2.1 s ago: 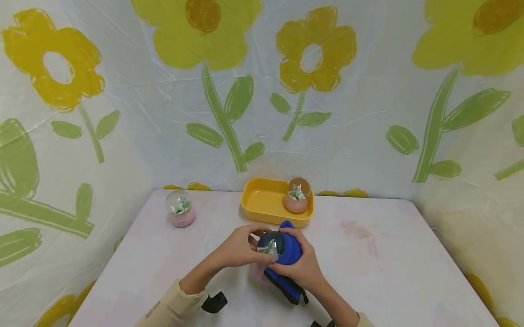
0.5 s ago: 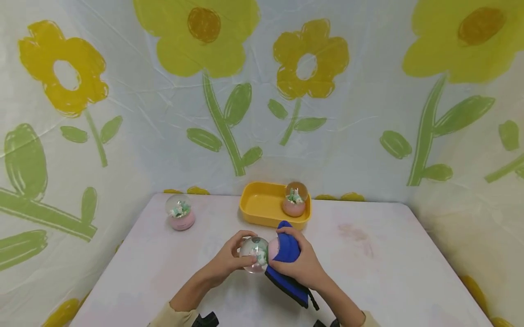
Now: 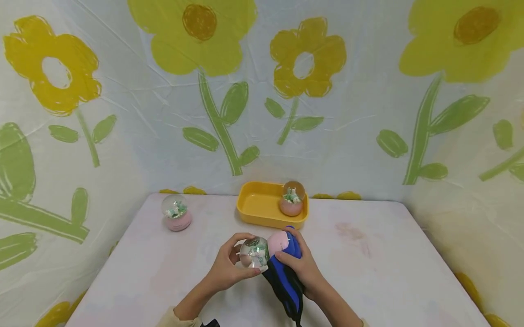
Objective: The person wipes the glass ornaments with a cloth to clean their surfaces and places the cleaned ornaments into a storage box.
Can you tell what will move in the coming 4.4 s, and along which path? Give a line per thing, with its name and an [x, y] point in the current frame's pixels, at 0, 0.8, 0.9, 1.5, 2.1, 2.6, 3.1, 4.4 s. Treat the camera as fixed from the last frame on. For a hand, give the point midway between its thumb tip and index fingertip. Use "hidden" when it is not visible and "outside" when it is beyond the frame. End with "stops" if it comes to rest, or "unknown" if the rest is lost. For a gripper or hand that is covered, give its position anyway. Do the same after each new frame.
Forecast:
blue and black cleaning cloth: [287, 274] [285, 264] stops
left hand: [265, 252] [263, 246] [263, 245] [263, 249] [269, 258] [268, 262] [265, 247] [264, 246]
right hand: [288, 239] [284, 249] [286, 245] [289, 240] [280, 248] [282, 251] [279, 250] [280, 256]

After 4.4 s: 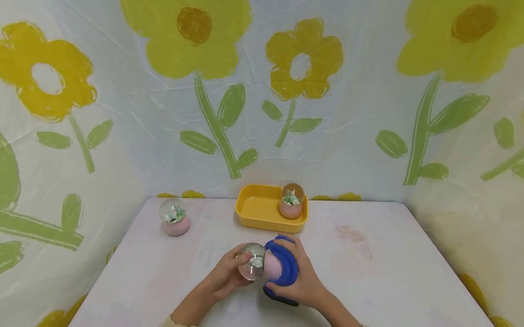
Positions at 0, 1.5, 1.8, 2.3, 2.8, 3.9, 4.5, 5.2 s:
blue and black cleaning cloth: [284, 270] [284, 282] [284, 281] [285, 275] [280, 286] [291, 286] [289, 278] [290, 287]
left hand: [263, 250] [269, 262] [266, 261] [263, 255] [267, 276] [277, 269] [270, 252] [275, 264]
right hand: [279, 261] [288, 247] [283, 252] [283, 252] [288, 253] [297, 255] [287, 259] [292, 248]

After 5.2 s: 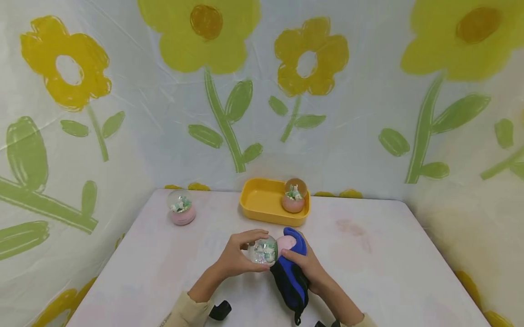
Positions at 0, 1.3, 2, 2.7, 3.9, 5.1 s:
blue and black cleaning cloth: [292, 275] [285, 275] [283, 269] [298, 269] [307, 265] [292, 260]
glass snow globe with pink base: [269, 250] [265, 249] [265, 241] [257, 201] [268, 187] [272, 191]
left hand: [278, 253] [276, 246] [273, 242] [264, 194] [280, 180] [285, 184]
right hand: [294, 239] [287, 241] [293, 234] [305, 238] [311, 238] [298, 234]

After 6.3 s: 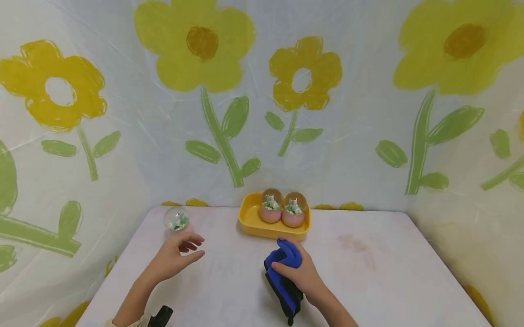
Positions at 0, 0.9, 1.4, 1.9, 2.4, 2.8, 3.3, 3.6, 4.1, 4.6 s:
blue and black cleaning cloth: [282, 278] [289, 277] [290, 276] [287, 281] [278, 288] [284, 286] [293, 282] [301, 284] [298, 268] [289, 263]
glass snow globe with pink base: [178, 223] [179, 226] [180, 226] [180, 227] [184, 243] [188, 249] [199, 256] [206, 258] [228, 251] [263, 251]
left hand: [212, 246] [182, 234] unknown
right hand: [285, 249] [292, 249] [293, 251] [288, 253] [277, 264] [283, 259] [292, 256] [299, 256] [304, 244] [300, 236]

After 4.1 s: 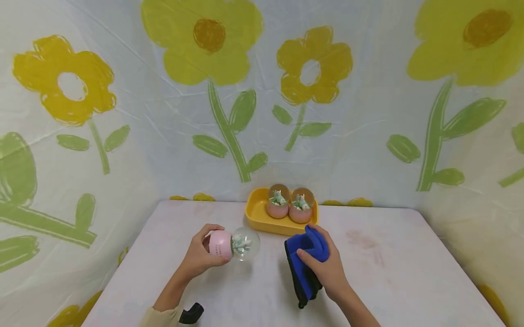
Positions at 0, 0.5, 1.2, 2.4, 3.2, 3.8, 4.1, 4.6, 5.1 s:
blue and black cleaning cloth: [305, 263] [295, 257] [300, 269] [298, 264] [293, 278] [298, 274] [291, 278] [292, 275] [297, 274]
glass snow globe with pink base: [234, 244] [269, 245] [280, 245] [275, 254] [275, 258] [277, 263] [272, 262] [270, 260] [275, 257]
left hand: [234, 244] [270, 241] [282, 241] [276, 246] [274, 257] [278, 259] [275, 261] [274, 254] [278, 256]
right hand: [311, 239] [307, 231] [301, 241] [292, 253] [294, 252] [293, 263] [293, 248] [288, 259] [295, 251]

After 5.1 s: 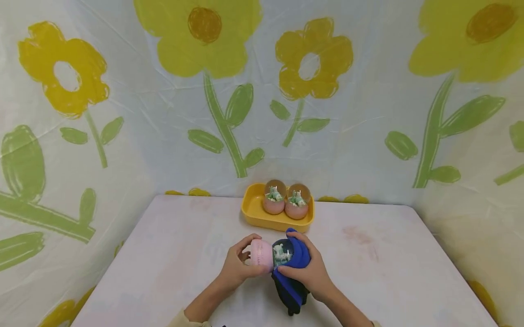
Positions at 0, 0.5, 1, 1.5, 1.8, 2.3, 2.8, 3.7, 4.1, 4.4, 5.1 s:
blue and black cleaning cloth: [293, 271] [289, 272] [289, 267] [290, 283] [286, 277] [289, 278] [285, 272] [288, 269] [285, 277] [282, 271] [283, 276]
glass snow globe with pink base: [271, 253] [268, 256] [265, 260] [271, 263] [264, 262] [270, 261] [267, 255] [267, 260] [268, 260] [259, 262] [264, 259]
left hand: [273, 253] [272, 252] [269, 251] [274, 263] [268, 254] [270, 254] [268, 255] [269, 254] [269, 259] [263, 250] [266, 257]
right hand: [291, 248] [287, 250] [283, 259] [292, 254] [283, 261] [289, 254] [286, 250] [283, 258] [288, 246] [277, 256] [283, 248]

